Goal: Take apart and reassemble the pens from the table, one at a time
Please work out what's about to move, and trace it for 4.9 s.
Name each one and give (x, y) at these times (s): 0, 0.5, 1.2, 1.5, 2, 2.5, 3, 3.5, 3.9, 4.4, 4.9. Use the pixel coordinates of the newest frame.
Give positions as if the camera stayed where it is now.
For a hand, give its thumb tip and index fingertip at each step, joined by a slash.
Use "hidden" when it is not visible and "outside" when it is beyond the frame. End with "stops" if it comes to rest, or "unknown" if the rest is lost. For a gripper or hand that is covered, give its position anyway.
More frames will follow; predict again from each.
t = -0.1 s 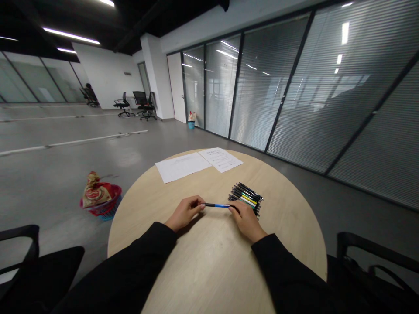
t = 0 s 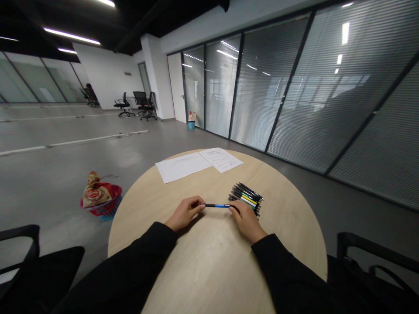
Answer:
left hand: (206, 206)/(204, 209) (205, 200)/(203, 213) (206, 202)/(202, 211) (206, 205)/(206, 202) (205, 201)/(203, 209) (207, 203)/(204, 207) (208, 205)/(206, 205) (205, 200)/(201, 209) (208, 206)/(205, 203) (206, 201)/(203, 204) (205, 201)/(203, 200)

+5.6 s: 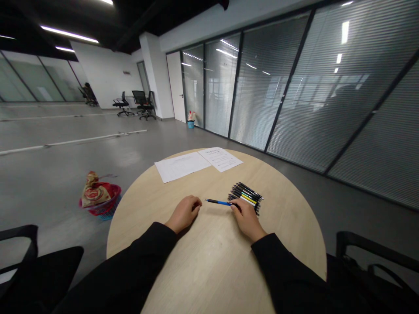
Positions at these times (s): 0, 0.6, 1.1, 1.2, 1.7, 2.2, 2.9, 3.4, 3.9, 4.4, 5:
blue pen barrel with black grip: (221, 202) (221, 204) (225, 200) (227, 199) (226, 202) (220, 210) stops
thin ink refill: hidden (204, 201) (206, 197) (205, 195) (203, 189) (209, 197) (216, 205) (224, 198) (214, 212) (214, 217) (214, 217)
left hand: (199, 207)/(201, 207) (204, 202)/(204, 204) (199, 196)/(200, 201) (197, 195)/(198, 199) (193, 192)/(194, 197) (200, 198)/(200, 201) (205, 203)/(205, 207) (196, 195)/(196, 199) (196, 201)/(196, 204) (194, 202)/(197, 203) (186, 197)/(184, 201)
right hand: (232, 205)/(227, 204) (232, 206)/(227, 205) (236, 203)/(231, 200) (238, 201)/(233, 198) (235, 204)/(231, 200) (229, 216)/(225, 212) (229, 209)/(227, 206) (237, 204)/(235, 208) (228, 213)/(227, 216) (228, 212)/(227, 215) (238, 204)/(239, 208)

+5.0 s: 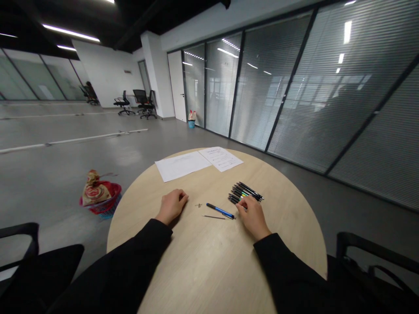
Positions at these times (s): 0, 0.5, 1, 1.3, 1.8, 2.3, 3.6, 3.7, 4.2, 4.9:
blue pen barrel with black grip: (221, 211) (221, 211) (222, 209) (228, 198) (230, 197) (228, 200) (221, 205) (220, 205) (221, 203) (223, 203)
thin ink refill: (214, 217) (214, 217) (216, 217) (213, 201) (206, 194) (206, 198) (205, 201) hidden hidden hidden
left hand: (186, 196)/(184, 200) (203, 205)/(203, 207) (209, 213)/(205, 219) (203, 205)/(203, 209) (198, 198)/(197, 202) (194, 197)/(199, 199) (203, 199)/(202, 204) (203, 199)/(202, 204) (197, 199)/(201, 199) (194, 201)/(195, 205)
right hand: (238, 203)/(239, 208) (229, 213)/(225, 213) (232, 212)/(232, 214) (238, 205)/(236, 204) (239, 203)/(237, 203) (240, 203)/(236, 203) (232, 208)/(229, 209) stops

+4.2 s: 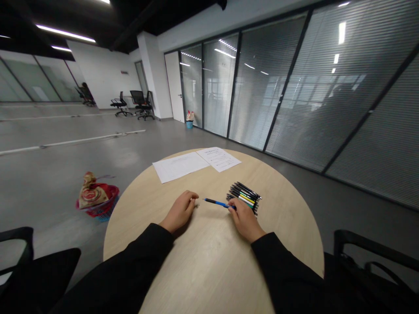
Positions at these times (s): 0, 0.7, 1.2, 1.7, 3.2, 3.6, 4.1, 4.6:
left hand: (194, 200)/(198, 200) (191, 202)/(192, 206) (197, 201)/(198, 203) (197, 201)/(199, 203) (196, 205)/(203, 200) (200, 208)/(202, 210) (199, 204)/(199, 206) (198, 196)/(191, 209)

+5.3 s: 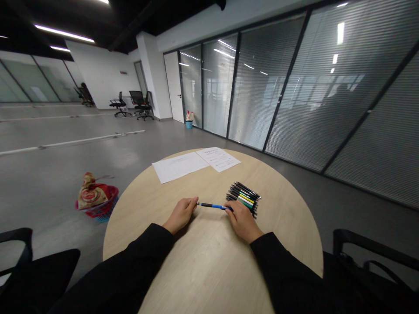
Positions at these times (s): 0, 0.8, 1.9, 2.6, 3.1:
left hand: (199, 197)/(192, 212) (203, 202)/(197, 210) (204, 205)/(201, 208) (202, 201)/(196, 214) (204, 206)/(201, 208)

